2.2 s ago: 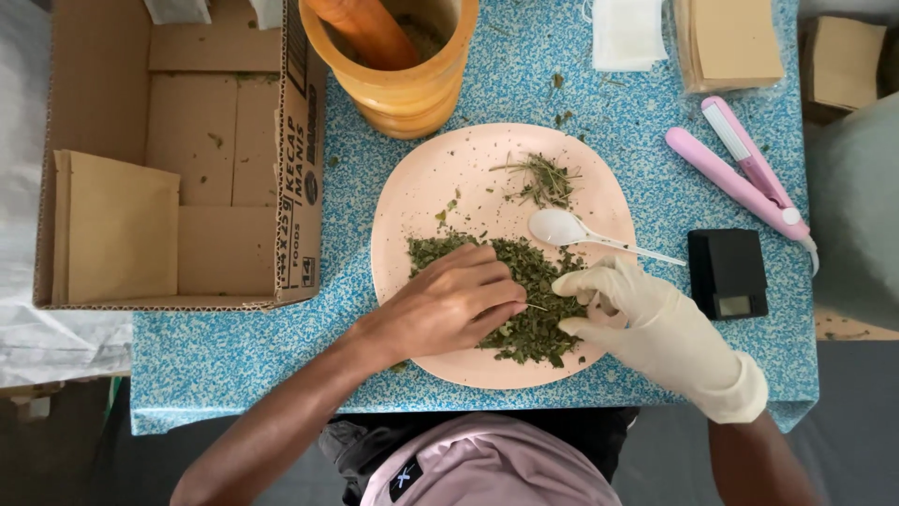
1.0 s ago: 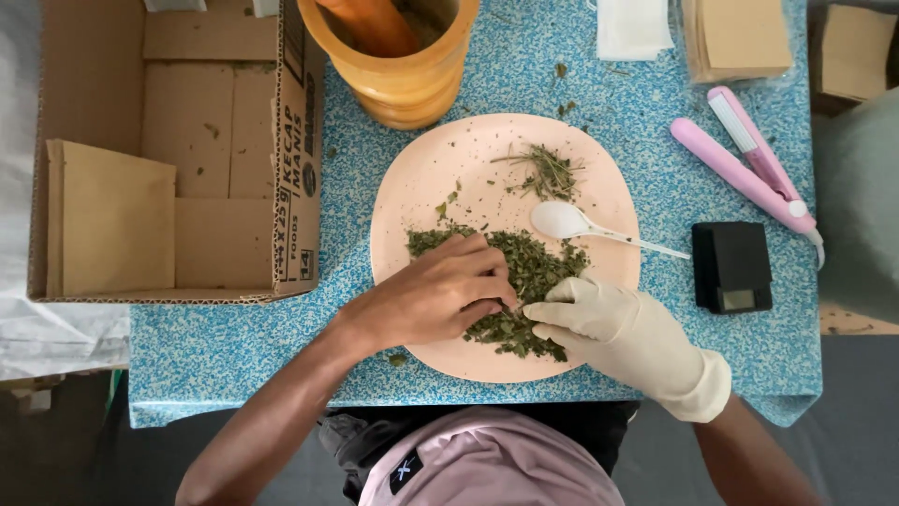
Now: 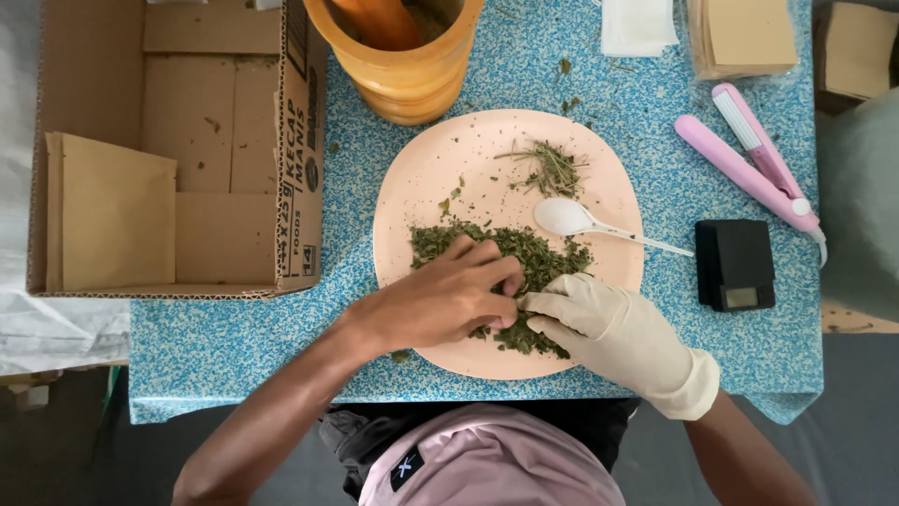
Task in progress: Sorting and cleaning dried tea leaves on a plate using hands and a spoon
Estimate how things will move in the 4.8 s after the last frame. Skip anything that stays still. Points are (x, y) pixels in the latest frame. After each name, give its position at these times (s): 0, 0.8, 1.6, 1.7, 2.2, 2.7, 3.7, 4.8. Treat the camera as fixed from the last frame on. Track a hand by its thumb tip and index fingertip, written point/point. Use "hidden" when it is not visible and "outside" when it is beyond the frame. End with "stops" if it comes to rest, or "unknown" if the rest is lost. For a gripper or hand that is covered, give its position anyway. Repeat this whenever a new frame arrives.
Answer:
thin tea stem: hidden (535, 288) (532, 278) (524, 273) hidden hidden hidden hidden
left hand: (497, 325)/(510, 327) (519, 300)/(533, 289) (509, 280)/(512, 280) (508, 276)/(511, 276) (501, 240)/(487, 248) (503, 235)/(489, 247) (494, 288)/(507, 286) (474, 264)/(486, 261)
right hand: (538, 319)/(535, 308) (546, 295)/(551, 286) (539, 287)/(535, 252) (540, 276)/(531, 260) (566, 208)/(565, 191) (526, 238)/(526, 235) (546, 293)/(535, 276) (491, 286)/(495, 274)

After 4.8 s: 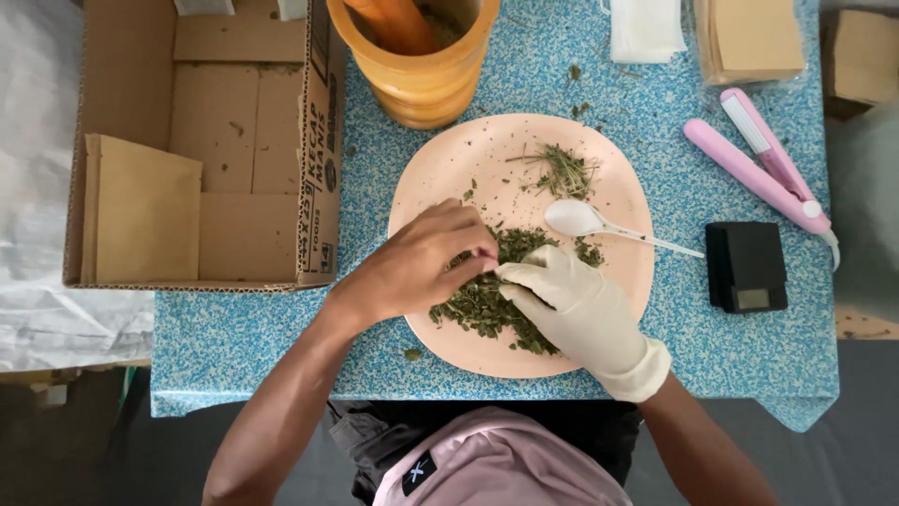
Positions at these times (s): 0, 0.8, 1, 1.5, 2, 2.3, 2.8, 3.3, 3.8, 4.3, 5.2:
thin tea stem: hidden hidden hidden (521, 289) (587, 196) hidden hidden hidden hidden hidden hidden
left hand: (487, 263)/(498, 261) (498, 304)/(498, 299) (500, 296)/(506, 292) (505, 296)/(510, 294) (497, 272)/(502, 272) (478, 272)/(486, 259) (494, 277)/(503, 275) (494, 266)/(513, 253) (473, 281)/(489, 282) (492, 286)/(505, 282) (471, 248)/(482, 234)
right hand: (503, 287)/(506, 275) (546, 300)/(550, 287) (556, 305)/(544, 290) (537, 294)/(537, 284) (593, 204)/(598, 208) (543, 317)/(536, 283) (559, 294)/(564, 284) (542, 291)/(541, 272) (545, 293)/(526, 269) (514, 295)/(506, 277) (538, 296)/(543, 263)

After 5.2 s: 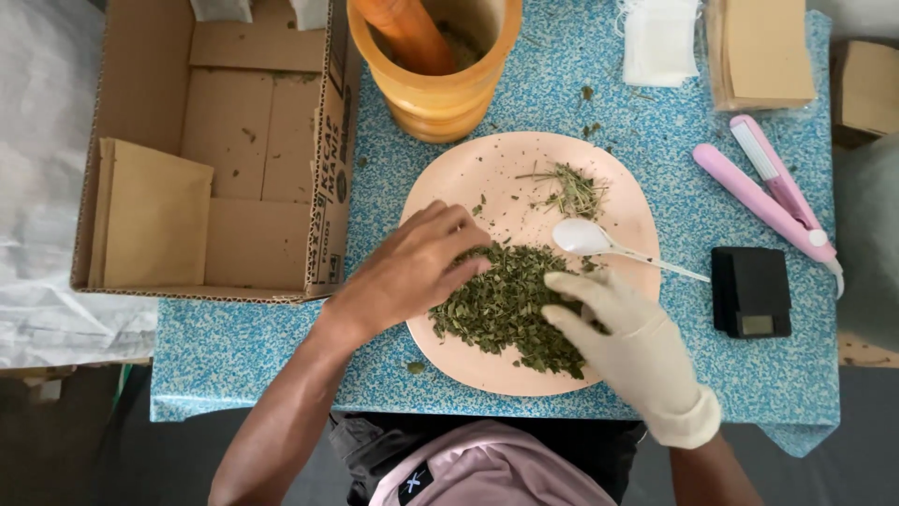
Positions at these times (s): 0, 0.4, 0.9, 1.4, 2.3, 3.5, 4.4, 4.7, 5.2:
thin tea stem: hidden hidden hidden hidden hidden (526, 288) (534, 276) (546, 256) hidden
left hand: (481, 265)/(492, 251) (482, 266)/(494, 264) (487, 270)/(497, 269) (519, 290)/(537, 288) (501, 260)/(502, 259) (515, 289)/(544, 278) (524, 268)/(538, 259) (523, 261)/(538, 250) (501, 270)/(513, 269)
right hand: (546, 315)/(551, 282) (562, 262)/(558, 255) (566, 269)/(571, 269) (546, 302)/(553, 287) (603, 207)/(619, 198) (520, 301)/(533, 283) (521, 287)/(532, 278) (553, 270)/(554, 258) (608, 213)/(625, 208)

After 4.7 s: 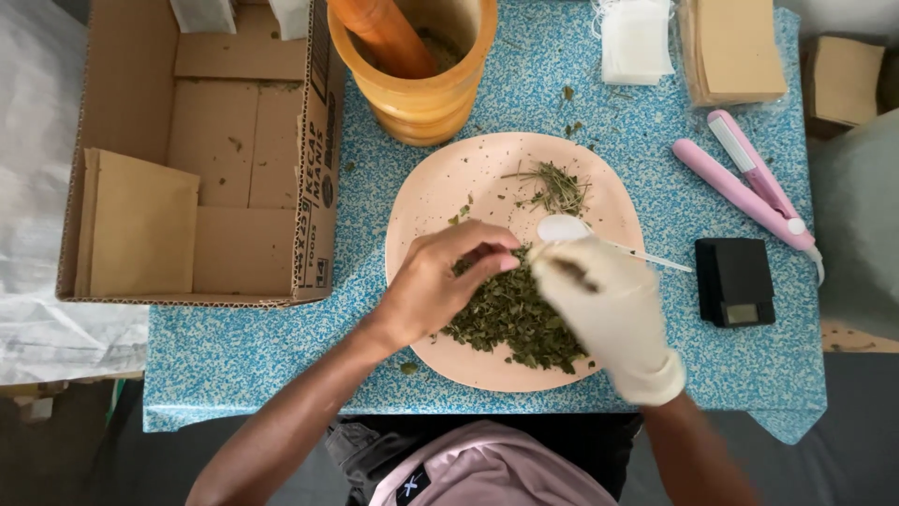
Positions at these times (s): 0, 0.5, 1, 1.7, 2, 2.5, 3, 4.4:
thin tea stem: hidden hidden hidden (511, 288) (519, 290) (555, 262) hidden hidden
left hand: (508, 257)/(522, 245) (487, 266)/(499, 265) (490, 286)/(506, 284) (494, 297)/(516, 285) (485, 294)/(504, 280) (493, 285)/(501, 284) (479, 259)/(498, 248) (487, 320)/(491, 318)
right hand: (538, 266)/(539, 253) (591, 207)/(607, 203) (530, 301)/(527, 292) (537, 295)/(531, 286) (544, 287)/(542, 288) (566, 264)/(560, 264) (595, 240)/(594, 240) (556, 314)/(547, 303)

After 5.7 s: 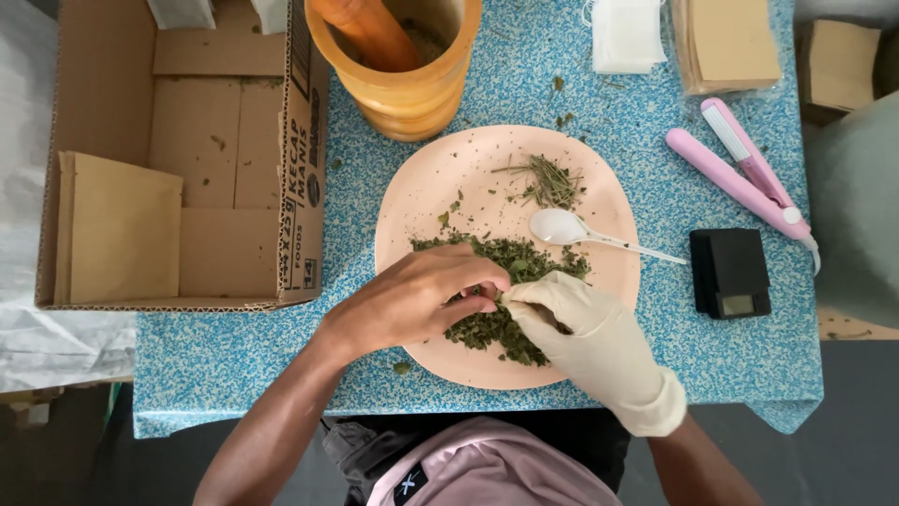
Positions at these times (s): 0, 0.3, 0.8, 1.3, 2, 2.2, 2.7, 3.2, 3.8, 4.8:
left hand: (489, 307)/(505, 299) (485, 296)/(491, 293) (489, 285)/(492, 279) (498, 290)/(504, 290) (519, 299)/(527, 303) (515, 283)/(528, 282) (510, 303)/(534, 295) (493, 278)/(501, 279) (496, 302)/(511, 308) (510, 297)/(513, 291)
right hand: (517, 302)/(513, 300) (590, 208)/(599, 200) (582, 312)/(563, 294) (575, 311)/(572, 297) (539, 307)/(535, 290) (562, 272)/(563, 269) (577, 301)/(556, 277) (569, 307)/(561, 298) (575, 311)/(554, 295) (531, 305)/(527, 282)

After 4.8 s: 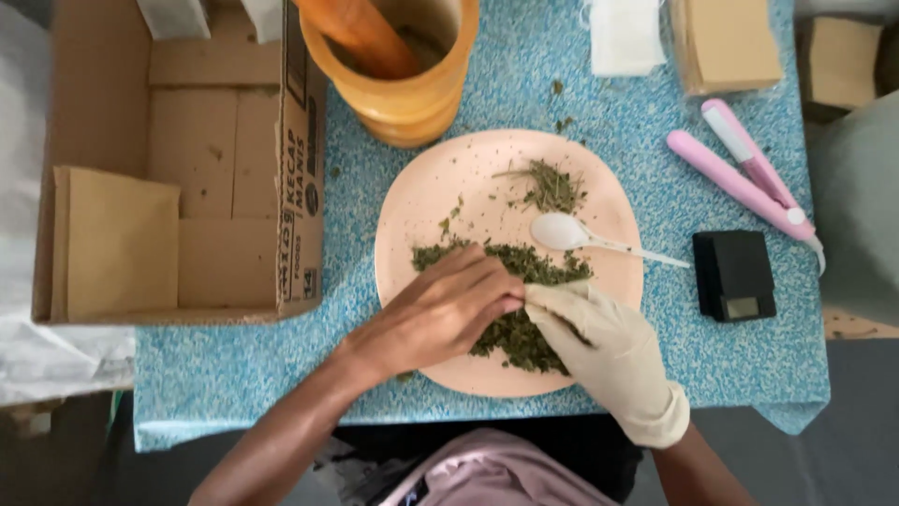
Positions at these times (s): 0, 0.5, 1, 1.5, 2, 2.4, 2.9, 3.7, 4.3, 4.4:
thin tea stem: (524, 294) (522, 294) (522, 294) (580, 208) hidden hidden hidden hidden hidden hidden
left hand: (513, 305)/(516, 298) (514, 294)/(514, 291) (514, 296)/(515, 291) (497, 270)/(488, 279) (493, 286)/(499, 275) (479, 277)/(492, 277) (482, 273)/(489, 278) (506, 321)/(520, 316) (507, 317)/(512, 316) (508, 314)/(511, 314)
right hand: (534, 311)/(530, 289) (535, 316)/(530, 301) (532, 310)/(528, 295) (587, 212)/(593, 206) (557, 312)/(557, 290) (550, 309)/(545, 298) (571, 301)/(567, 291) (555, 323)/(559, 325) stops

